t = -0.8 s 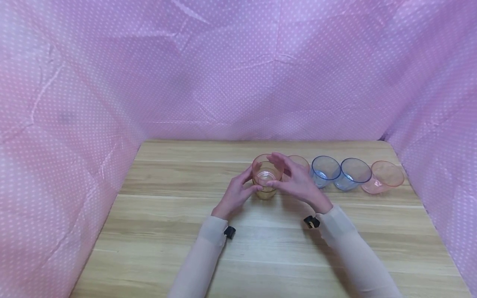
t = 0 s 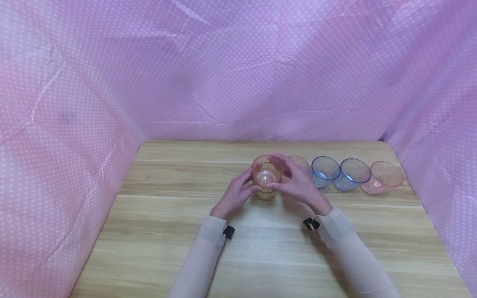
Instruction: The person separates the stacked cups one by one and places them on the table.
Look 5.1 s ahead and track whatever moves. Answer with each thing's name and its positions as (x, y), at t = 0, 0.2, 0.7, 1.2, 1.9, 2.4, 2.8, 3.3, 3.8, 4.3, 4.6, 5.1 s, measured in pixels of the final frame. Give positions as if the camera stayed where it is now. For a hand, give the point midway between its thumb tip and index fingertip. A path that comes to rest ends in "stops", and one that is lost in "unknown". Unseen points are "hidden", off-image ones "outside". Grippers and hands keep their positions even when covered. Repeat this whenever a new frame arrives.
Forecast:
pink translucent cup: (266, 172) (266, 172) (267, 172) (267, 172) (270, 169) (272, 167) (275, 166) (281, 166) (295, 166) (314, 169) (326, 171) (348, 173)
right hand: (267, 171) (267, 171) (267, 171) (268, 170) (271, 168) (274, 167) (278, 167) (284, 167) (297, 167) (316, 171) (328, 174) (353, 174)

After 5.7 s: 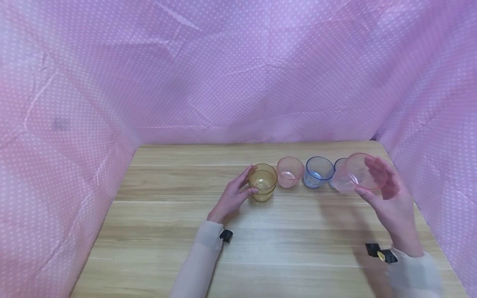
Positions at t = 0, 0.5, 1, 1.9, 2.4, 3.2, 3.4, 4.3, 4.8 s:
pink translucent cup: (360, 174) (373, 179) (382, 185) (389, 198) (389, 203) stops
right hand: (367, 176) (382, 181) (392, 188) (400, 199) (396, 202) (395, 204) (395, 204) (414, 195) (382, 190)

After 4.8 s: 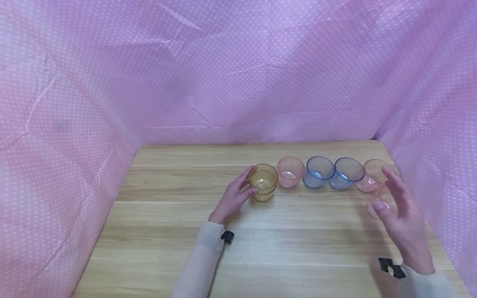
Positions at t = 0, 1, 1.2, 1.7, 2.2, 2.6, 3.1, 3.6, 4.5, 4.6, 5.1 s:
right hand: (382, 188) (290, 187) (282, 186) (272, 182) (266, 179) stops

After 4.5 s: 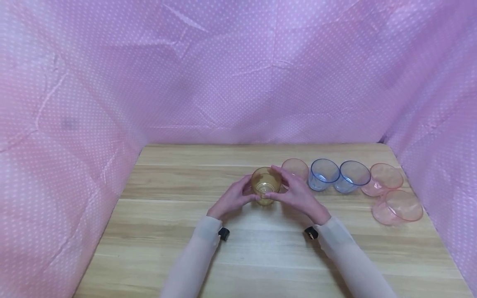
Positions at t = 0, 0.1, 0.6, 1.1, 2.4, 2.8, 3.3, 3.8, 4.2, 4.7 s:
yellow translucent cup: (266, 184) (266, 184) (266, 184) (266, 183) (267, 183) (267, 182) (269, 180) (270, 179) (273, 177) (285, 177)
right hand: (267, 182) (267, 182) (267, 182) (266, 183) (267, 182) (268, 181) (269, 178) (271, 178) (275, 177) (285, 179)

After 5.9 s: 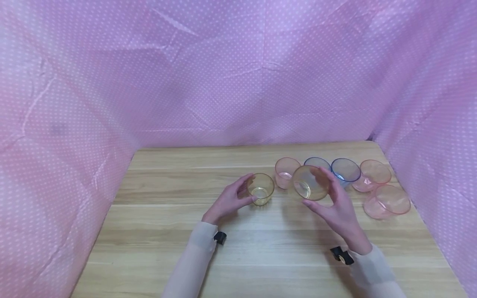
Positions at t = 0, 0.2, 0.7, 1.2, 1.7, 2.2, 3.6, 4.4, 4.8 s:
yellow translucent cup: (310, 183) (317, 184) (331, 187) (342, 189) (345, 193) (347, 196) (350, 200) stops
right hand: (312, 187) (320, 188) (333, 190) (345, 192) (348, 194) (352, 194) (354, 196) (358, 191) (337, 187)

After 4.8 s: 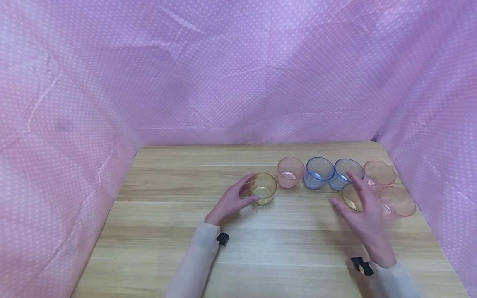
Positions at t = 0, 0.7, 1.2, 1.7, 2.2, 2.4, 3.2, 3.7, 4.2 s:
yellow translucent cup: (262, 189) (262, 189) (262, 189) (262, 190) (264, 192) (267, 193) (289, 195) (307, 198) (314, 199)
left hand: (256, 187) (251, 183) (249, 185) (249, 187) (249, 186) (248, 186) (239, 183) stops
right hand: (340, 188) (287, 192) (266, 191) (261, 189) (262, 191) (265, 190) (289, 192) (307, 194) (315, 195)

